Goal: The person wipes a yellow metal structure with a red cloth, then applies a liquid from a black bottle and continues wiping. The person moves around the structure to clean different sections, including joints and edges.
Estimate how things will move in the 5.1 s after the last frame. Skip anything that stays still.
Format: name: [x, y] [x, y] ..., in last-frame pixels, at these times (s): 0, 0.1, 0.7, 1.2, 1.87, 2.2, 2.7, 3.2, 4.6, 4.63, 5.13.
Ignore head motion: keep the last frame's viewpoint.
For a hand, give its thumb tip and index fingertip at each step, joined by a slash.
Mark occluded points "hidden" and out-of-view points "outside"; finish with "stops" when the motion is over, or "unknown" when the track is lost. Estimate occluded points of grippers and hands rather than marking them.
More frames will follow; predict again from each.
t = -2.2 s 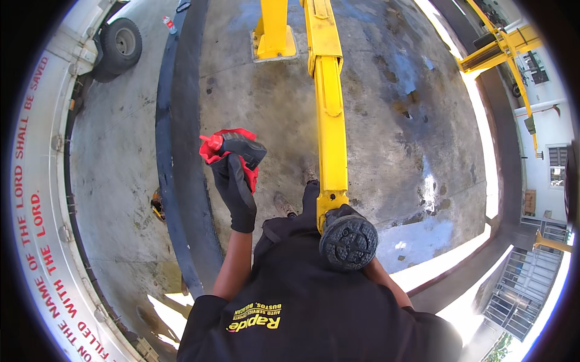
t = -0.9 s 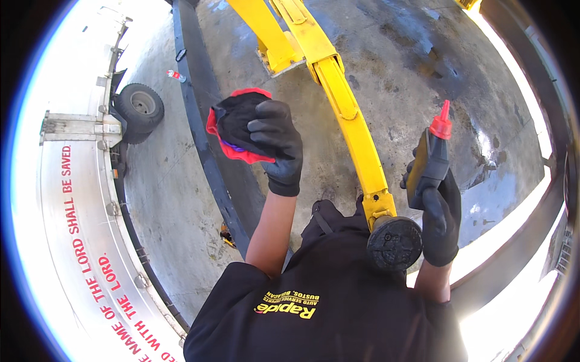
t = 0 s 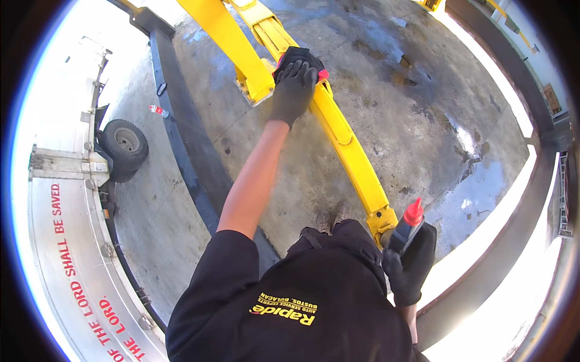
red and black cloth: [302, 66] [281, 52] [290, 49] [301, 55] [283, 55] [307, 72] [339, 123] [348, 152] [299, 63] [304, 67] [307, 60]
black bottle with red nozzle: [405, 232] [405, 227] [425, 215] [428, 218] [424, 214] [425, 212] [427, 210] [436, 214] [438, 218] [438, 217] [440, 209]
left hand: [310, 71]/[305, 61] [283, 57]/[280, 50] [298, 48]/[294, 45] [308, 56]/[297, 52] [298, 55]/[291, 49] [315, 73]/[310, 65] [343, 128]/[344, 122] [359, 165]/[364, 154] [310, 68]/[305, 63] [312, 71]/[307, 62] [315, 68]/[308, 51]
right hand: [387, 249]/[413, 222] [388, 246]/[412, 220] [413, 221]/[420, 214] [419, 225]/[420, 219] [406, 235]/[423, 206] [408, 231]/[426, 199] [407, 231]/[422, 204] [413, 235]/[430, 207] [430, 238]/[428, 207] [432, 238]/[428, 207] [431, 229]/[430, 203]

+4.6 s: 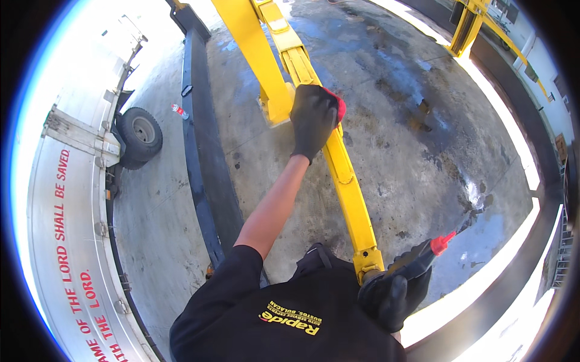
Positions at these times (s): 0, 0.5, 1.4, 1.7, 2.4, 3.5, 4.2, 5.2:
red and black cloth: [323, 101] [328, 94] [302, 57] [301, 59] [348, 167] [345, 292] [382, 286] [281, 153]
black bottle with red nozzle: [417, 262] [421, 255] [421, 252] [416, 257] [424, 290] [421, 271] [408, 269] [379, 117]
yellow telescopic lift arm with round black pad: [335, 152] [335, 152] [335, 152] [335, 152] [335, 152] [332, 142] [339, 150] [312, 93]
left hand: [329, 106]/[326, 97] [334, 103]/[330, 86] [311, 64]/[308, 59] [311, 68]/[310, 61] [344, 177]/[348, 166] [343, 307]/[337, 281] [394, 301]/[373, 296] [281, 168]/[262, 159]
right hand: [405, 281]/[410, 252] [407, 272]/[414, 248] [403, 259]/[411, 251] [397, 265]/[415, 249] [407, 297]/[428, 277] [414, 292]/[411, 260] [400, 286]/[401, 254] [379, 127]/[374, 120]

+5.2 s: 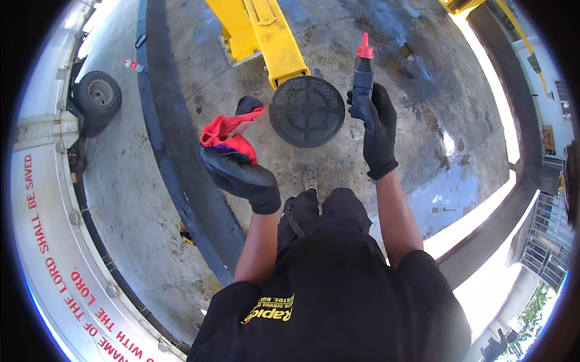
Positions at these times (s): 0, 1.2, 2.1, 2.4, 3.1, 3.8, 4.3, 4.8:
red and black cloth: [230, 134] [219, 163] [188, 133] [188, 135] [192, 136] [202, 136] [260, 149] [265, 145]
black bottle with red nozzle: [362, 83] [325, 98] [338, 94] [336, 92] [348, 91] [263, 142] [280, 121] [283, 110]
left hand: [232, 153]/[207, 144] [222, 164]/[203, 158] [177, 138]/[182, 125] [176, 140]/[181, 127] [178, 139]/[184, 126] [193, 142]/[194, 127] [266, 104]/[283, 118] [271, 105]/[296, 108]
right hand: [361, 97]/[355, 84] [326, 103]/[319, 107] [329, 100]/[348, 109] [324, 97]/[341, 110] [338, 100]/[345, 106] [255, 139]/[267, 128] [268, 115]/[278, 107] [269, 122]/[280, 117]

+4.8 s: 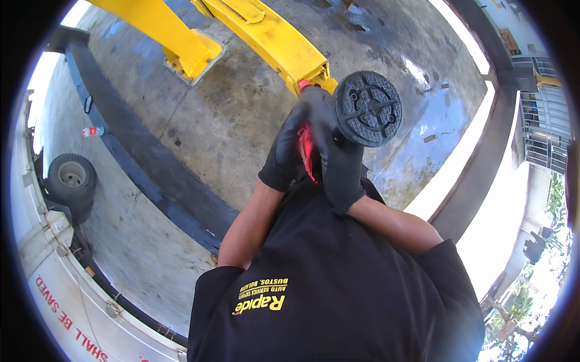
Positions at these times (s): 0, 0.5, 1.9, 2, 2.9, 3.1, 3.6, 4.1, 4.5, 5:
red and black cloth: [307, 150] [305, 154] [280, 158] [282, 160] [363, 105] [363, 102] [362, 100] [361, 100] [367, 101] [385, 88]
black bottle with red nozzle: [317, 109] [315, 108] [430, 141] [442, 107] outside outside outside outside outside outside
left hand: [299, 107]/[321, 102] [301, 109]/[322, 106] [250, 179]/[250, 155] [276, 179]/[256, 163] [390, 124]/[390, 111] [392, 120]/[391, 107] [391, 119]/[387, 105] [389, 121]/[387, 107] [394, 121]/[394, 107] [414, 109]/[410, 95]
right hand: [317, 127]/[321, 117] [316, 123]/[323, 110] [434, 151]/[416, 134] [452, 116]/[435, 99] outside outside outside outside outside outside

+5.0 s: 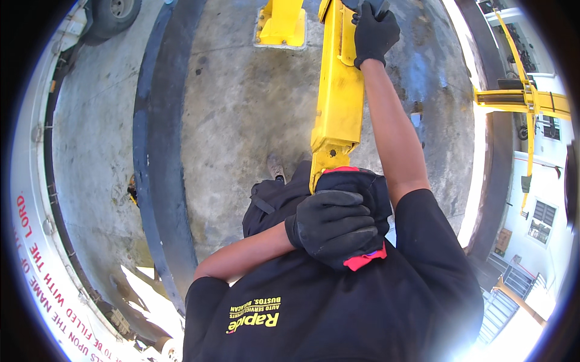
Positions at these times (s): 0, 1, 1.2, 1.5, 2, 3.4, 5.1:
red and black cloth: [358, 206] [360, 209] [360, 210] [358, 208] [357, 208] [322, 203] [321, 98]
black bottle with red nozzle: [366, 5] [357, 10] [358, 10] [361, 10] [367, 11] [362, 149] [396, 70]
yellow telescopic lift arm with round black pad: [341, 83] [341, 85] [341, 85] [340, 82] [341, 83] [328, 58] outside
left hand: [363, 241]/[370, 230] [365, 242]/[369, 229] [365, 242]/[369, 230] [364, 238]/[368, 230] [365, 238]/[367, 229] [317, 232]/[308, 206] [303, 95]/[308, 97]
right hand: [368, 4]/[369, 14] outside/[359, 4] outside/[358, 2] outside/[357, 1] outside [371, 164]/[362, 146] [403, 82]/[394, 63]

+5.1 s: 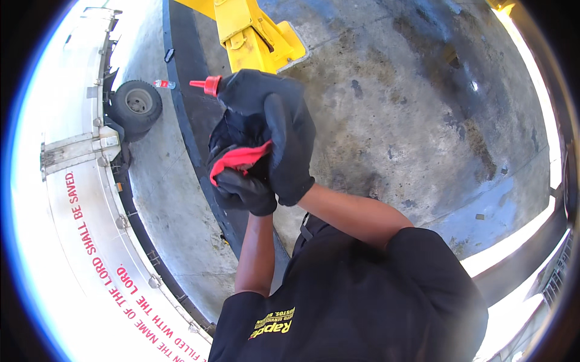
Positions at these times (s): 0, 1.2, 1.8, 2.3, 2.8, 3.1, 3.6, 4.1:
red and black cloth: [240, 152] [392, 195] [377, 107] [408, 32] outside outside outside outside
black bottle with red nozzle: [256, 92] [376, 148] [373, 66] [401, 7] outside outside outside outside
yellow telescopic lift arm with round black pad: [239, 23] [227, 6] stops
left hand: [214, 169]/[234, 155] [397, 171]/[393, 160] [381, 73]/[371, 68] [410, 12]/[401, 12] outside outside outside outside
right hand: [269, 95]/[254, 84] [434, 230]/[434, 210] unknown

